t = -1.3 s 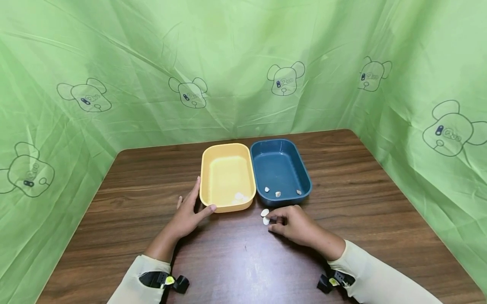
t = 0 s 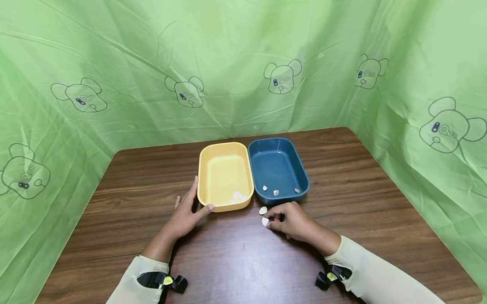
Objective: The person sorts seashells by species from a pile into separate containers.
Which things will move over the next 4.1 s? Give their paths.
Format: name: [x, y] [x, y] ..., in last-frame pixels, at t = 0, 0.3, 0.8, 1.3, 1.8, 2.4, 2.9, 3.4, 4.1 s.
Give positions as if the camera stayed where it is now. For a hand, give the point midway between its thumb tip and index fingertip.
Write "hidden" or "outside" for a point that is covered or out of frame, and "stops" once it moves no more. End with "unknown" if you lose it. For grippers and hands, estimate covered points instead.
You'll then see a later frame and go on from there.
small white seashell: [265, 221] [265, 221] [265, 224] [266, 224] [265, 224] [263, 227] [261, 223] [256, 214] [245, 193]
right hand: [265, 225] [265, 226] [266, 228] [265, 229] [263, 229] [262, 231] [261, 227] [255, 219] [242, 197]

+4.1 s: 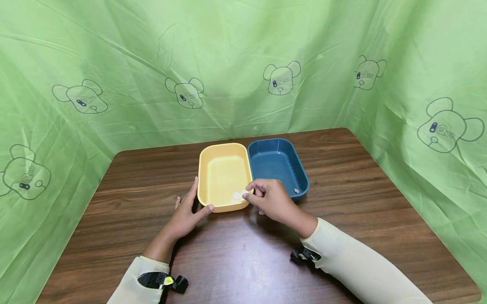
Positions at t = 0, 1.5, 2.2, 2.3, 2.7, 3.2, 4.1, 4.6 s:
small white seashell: [245, 193] [224, 172] stops
right hand: [242, 197] [237, 183] [247, 195] [248, 197] [254, 202] [256, 211] [261, 218] [261, 219]

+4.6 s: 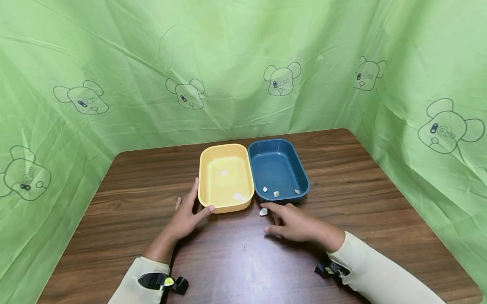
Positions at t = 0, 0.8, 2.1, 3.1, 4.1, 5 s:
white oval seashell: [263, 212] [263, 212] [263, 217] [260, 214] [257, 199] [247, 179]
right hand: [262, 220] [260, 218] [262, 222] [258, 220] [255, 205] [242, 182]

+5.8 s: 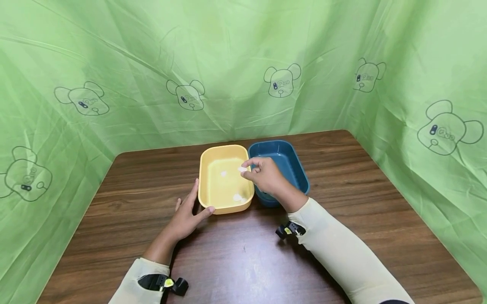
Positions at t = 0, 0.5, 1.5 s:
white oval seashell: [243, 170] [239, 189] [239, 189]

